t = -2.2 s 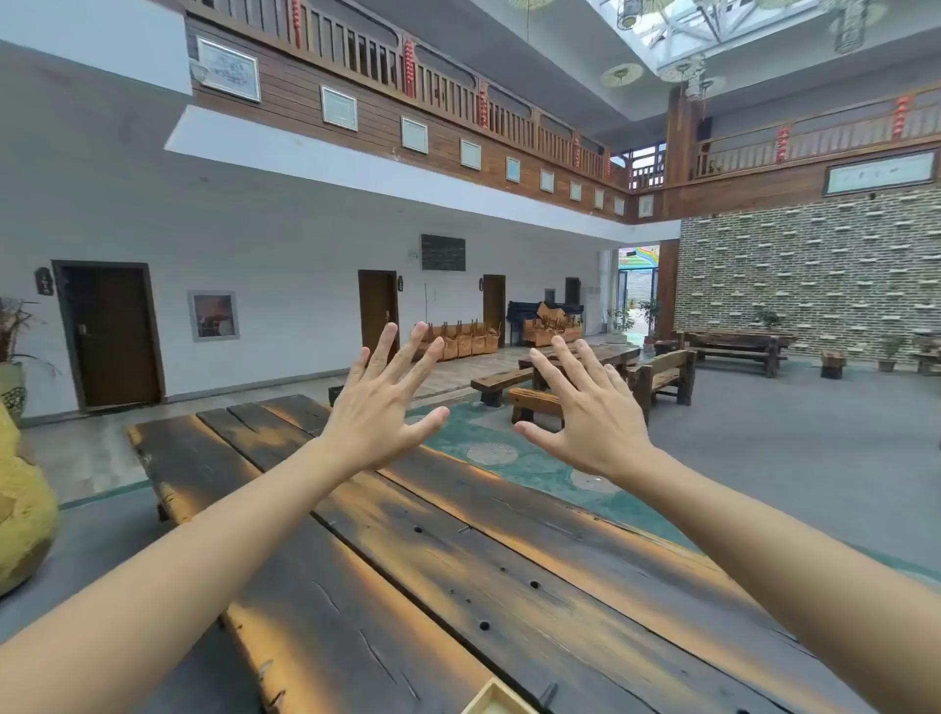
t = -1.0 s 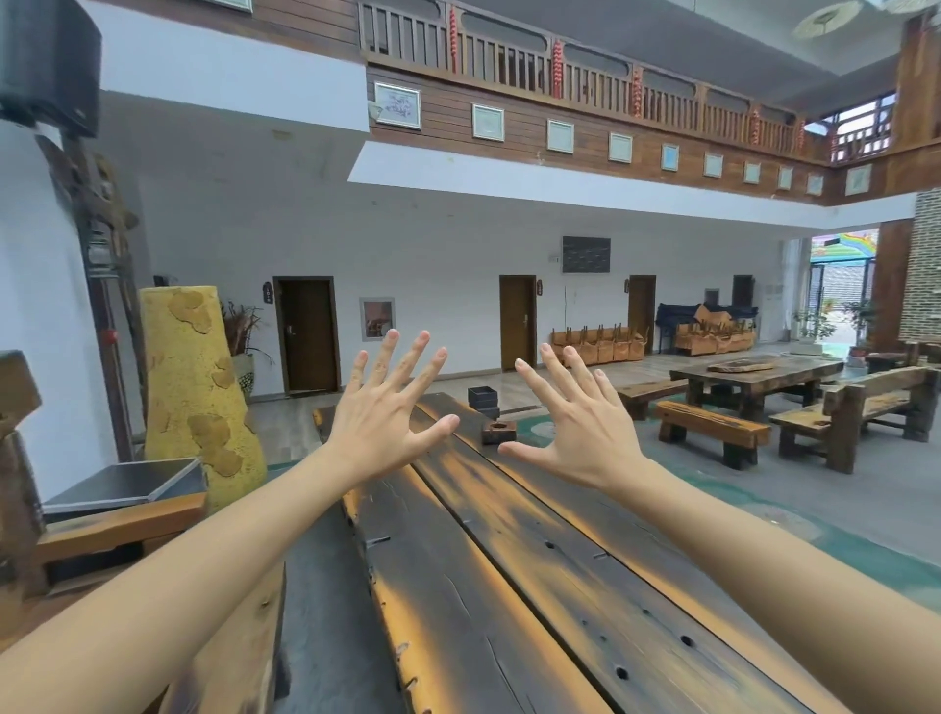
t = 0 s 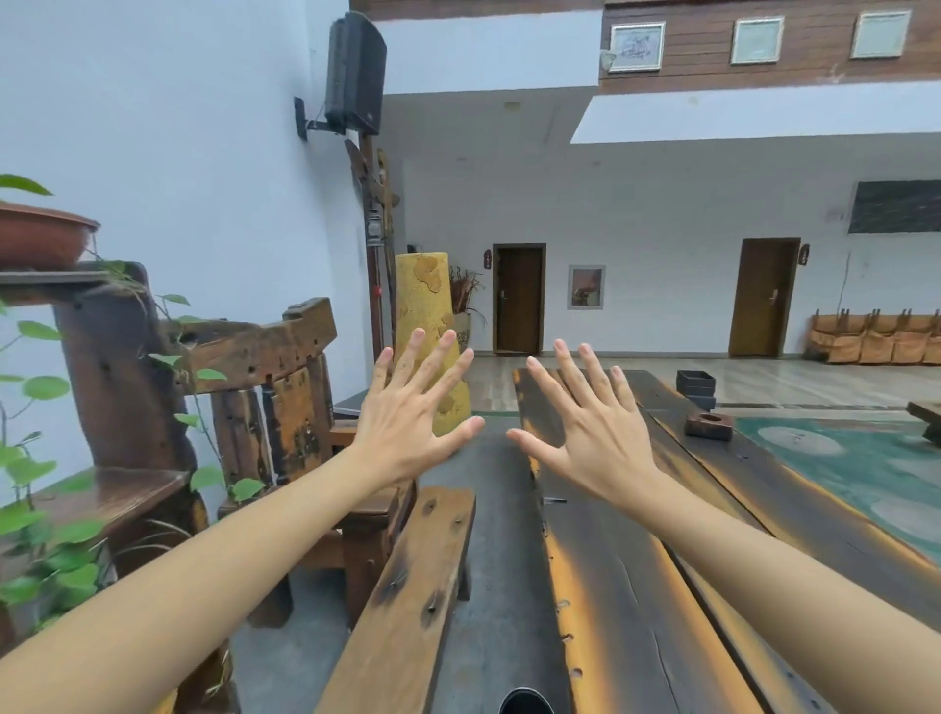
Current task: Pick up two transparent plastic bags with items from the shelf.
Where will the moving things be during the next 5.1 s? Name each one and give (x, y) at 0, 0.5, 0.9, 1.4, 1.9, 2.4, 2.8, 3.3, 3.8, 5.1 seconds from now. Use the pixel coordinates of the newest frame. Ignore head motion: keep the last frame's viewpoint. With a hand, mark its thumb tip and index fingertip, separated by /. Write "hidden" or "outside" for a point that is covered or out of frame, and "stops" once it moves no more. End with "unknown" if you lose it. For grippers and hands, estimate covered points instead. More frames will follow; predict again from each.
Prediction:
left hand: (478, 416)/(468, 348) (309, 429)/(301, 360) (122, 448)/(111, 370) outside outside outside outside outside outside outside
right hand: (515, 427)/(536, 355) (361, 433)/(384, 360) (179, 437)/(216, 359) outside/(28, 384) outside outside outside outside outside outside

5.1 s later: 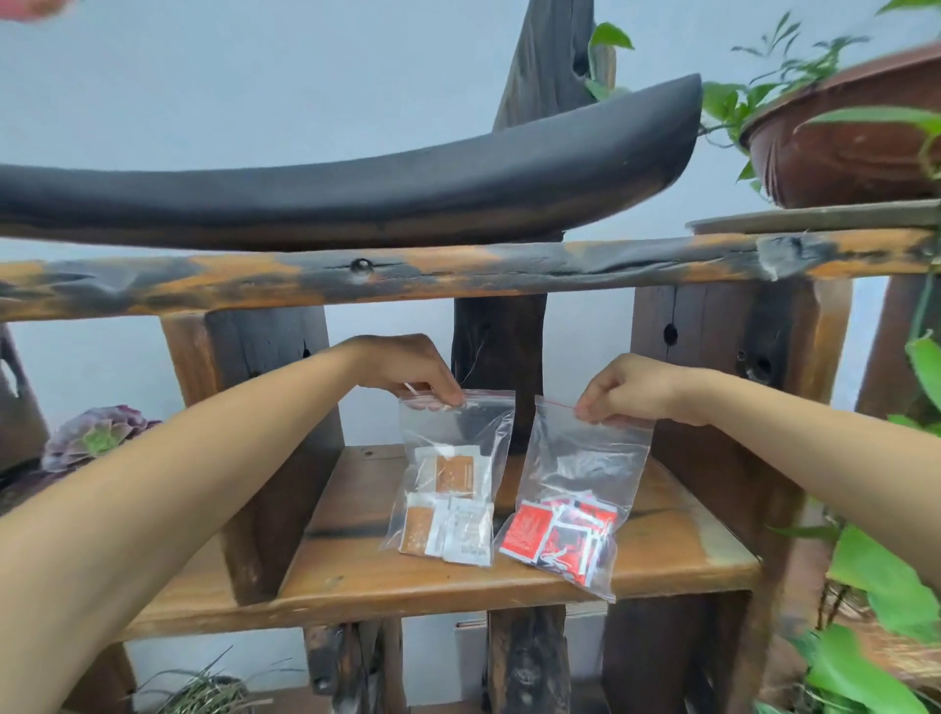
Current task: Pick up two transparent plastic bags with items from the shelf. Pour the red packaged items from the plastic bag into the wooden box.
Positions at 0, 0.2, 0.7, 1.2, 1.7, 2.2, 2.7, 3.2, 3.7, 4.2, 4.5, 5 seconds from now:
clear zip bag for red packets: (576, 495) (594, 497) (704, 555) outside outside outside hidden hidden hidden hidden hidden hidden
clear zip bag of brown packets: (450, 478) (457, 476) (492, 513) (595, 684) outside outside hidden hidden hidden hidden hidden hidden
bunch of red packets: (559, 536) (566, 543) (672, 601) outside outside outside hidden hidden hidden hidden hidden hidden
left hand: (464, 394)/(460, 399) (475, 385)/(463, 394) (496, 398)/(499, 417) (590, 516)/(584, 532) outside outside unknown
right hand: (583, 411)/(580, 418) (597, 408)/(598, 419) (663, 425)/(672, 448) (779, 549)/(771, 568) outside outside unknown

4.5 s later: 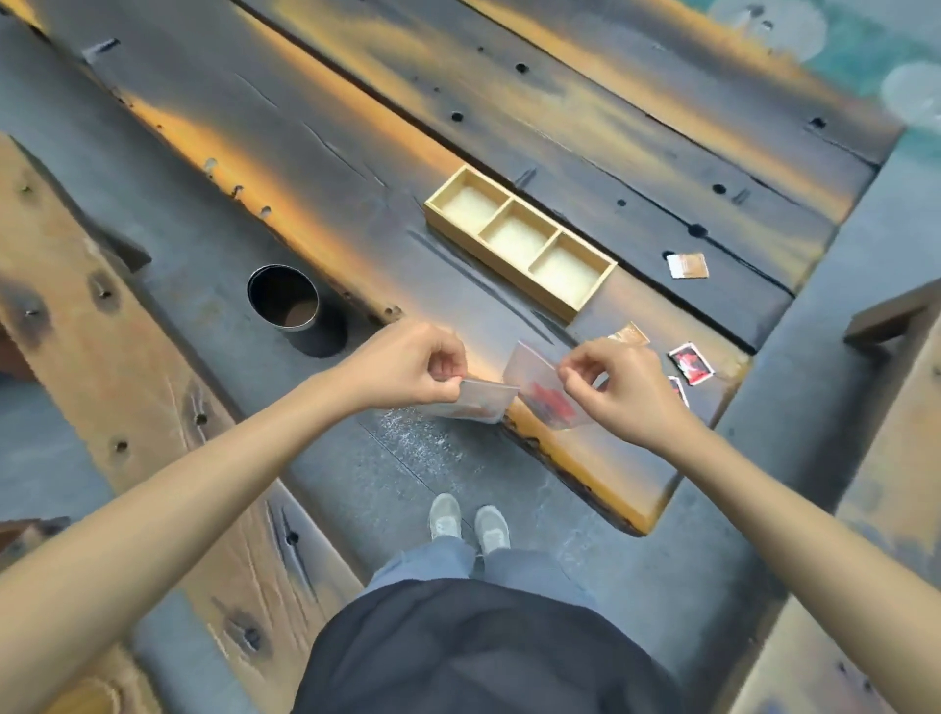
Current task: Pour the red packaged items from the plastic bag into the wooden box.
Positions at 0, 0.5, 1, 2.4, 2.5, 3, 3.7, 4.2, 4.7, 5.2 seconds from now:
clear zip bag for red packets: (545, 387) (595, 413) (629, 462) (659, 428) (662, 425) (664, 428) (683, 418) (695, 378) (637, 301) (534, 295)
clear zip bag of brown packets: (470, 400) (526, 402) (562, 405) (599, 375) (601, 373) (601, 360) stops
bunch of red packets: (550, 400) (592, 416) (623, 469) (636, 450) (638, 448) (638, 448) (669, 437) hidden hidden hidden
left hand: (451, 386)/(452, 386) (513, 380)/(509, 383) (569, 380)/(571, 386) (638, 325)/(641, 329) (647, 324)/(652, 323) (699, 382)/(717, 373) (705, 383)/(707, 387) (707, 373)/(709, 378) (643, 293)/(645, 294) (541, 282)/(544, 285)
right hand: (570, 375)/(564, 380) (627, 419)/(622, 421) (680, 463)/(672, 459) (698, 389)/(694, 386) (702, 386)/(698, 381) (735, 406)/(745, 403) (736, 407)/(747, 398) (733, 374)/(741, 361) (673, 294)/(679, 286) (544, 276)/(540, 279)

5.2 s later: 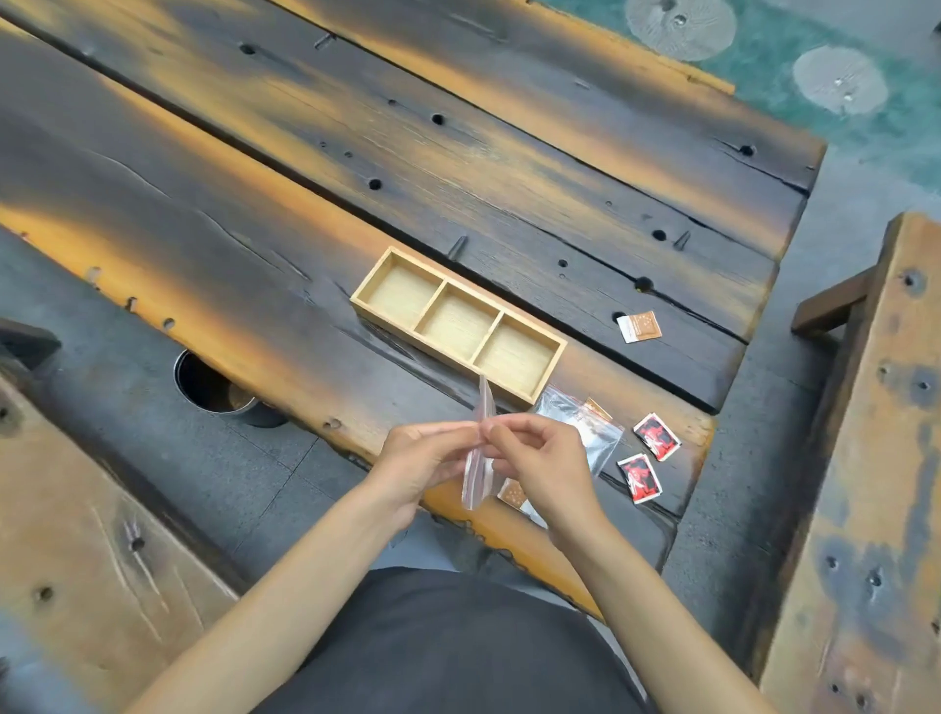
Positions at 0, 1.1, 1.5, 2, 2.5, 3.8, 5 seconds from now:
clear zip bag for red packets: (479, 446) (448, 421) (449, 434) (414, 417) (455, 347) (510, 360) (508, 383)
bunch of red packets: hidden (450, 415) (444, 433) (429, 406) (457, 377) (502, 385) (520, 347)
left hand: (485, 430)/(490, 425) (434, 411)/(426, 409) (414, 398)/(426, 397) (428, 373)/(443, 380) (474, 208)/(490, 226) (476, 391)/(481, 394) (492, 358)/(495, 364)
right hand: (488, 424)/(483, 426) (481, 423)/(473, 429) (509, 443)/(505, 442) (498, 456)/(507, 390) (423, 403)/(437, 360) (522, 377)/(498, 388) (520, 386)/(543, 375)

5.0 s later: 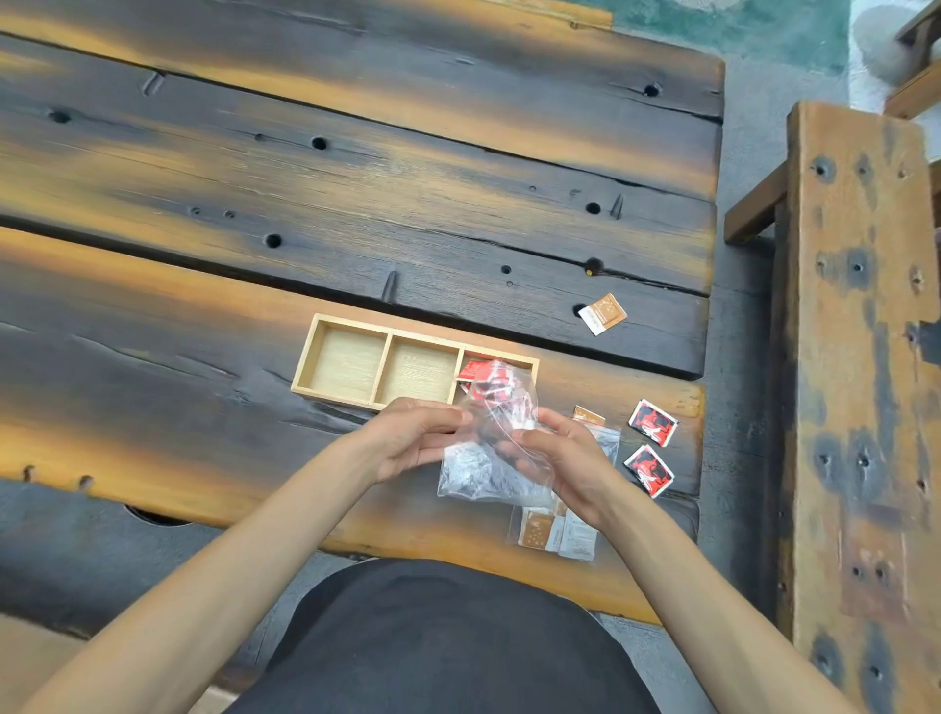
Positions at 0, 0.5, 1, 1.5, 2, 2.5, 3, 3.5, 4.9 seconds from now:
clear zip bag for red packets: (496, 439) (498, 451) (500, 467) (493, 480) (482, 481) (445, 470) (275, 437) (182, 412) (211, 407)
left hand: (471, 422)/(475, 421) (461, 444)/(465, 428) (463, 451)/(464, 439) (488, 451)/(492, 437) (464, 439)/(464, 439) (424, 508)/(431, 483) (211, 504)/(228, 487) (199, 489)/(190, 479) (419, 459)/(427, 461)
right hand: (509, 440)/(527, 412) (521, 455)/(512, 437) (524, 488)/(516, 449) (524, 437)/(513, 440) (523, 429)/(520, 432) (495, 395)/(483, 407) (347, 377)/(347, 384) (229, 356)/(234, 360) (559, 355)/(553, 348)

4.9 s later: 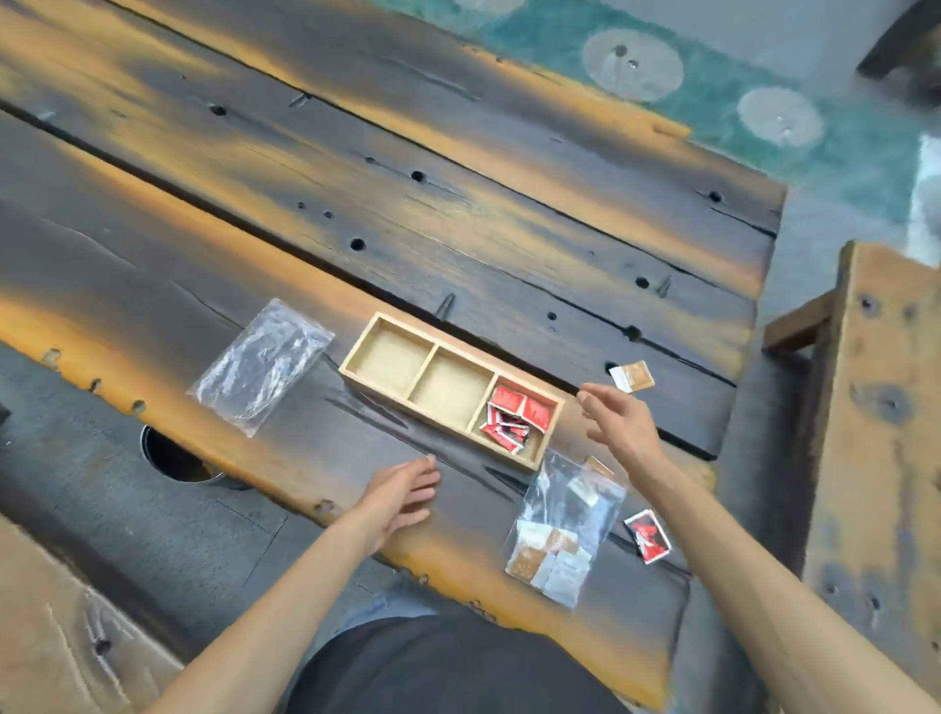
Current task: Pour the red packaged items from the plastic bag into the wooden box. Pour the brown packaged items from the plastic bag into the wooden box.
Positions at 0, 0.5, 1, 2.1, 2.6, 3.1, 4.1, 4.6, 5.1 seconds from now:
clear zip bag of brown packets: (565, 527) (562, 531) (591, 541) (590, 561) (591, 566) (597, 561) (553, 457) (475, 446) (434, 413)
left hand: (434, 459)/(439, 466) (551, 495)/(544, 489) (577, 508)/(581, 509) (594, 565)/(589, 557) (577, 568)/(579, 572) (571, 565)/(562, 580) (542, 510)/(526, 486) (457, 474)/(460, 479) (406, 421)/(411, 431)
right hand: (584, 395)/(580, 389) (613, 500)/(613, 484) (627, 510)/(616, 513) (591, 576)/(603, 584) (624, 558)/(628, 570) (652, 543)/(663, 550) (567, 536)/(556, 489) (489, 470)/(473, 471) (437, 432)/(421, 435)

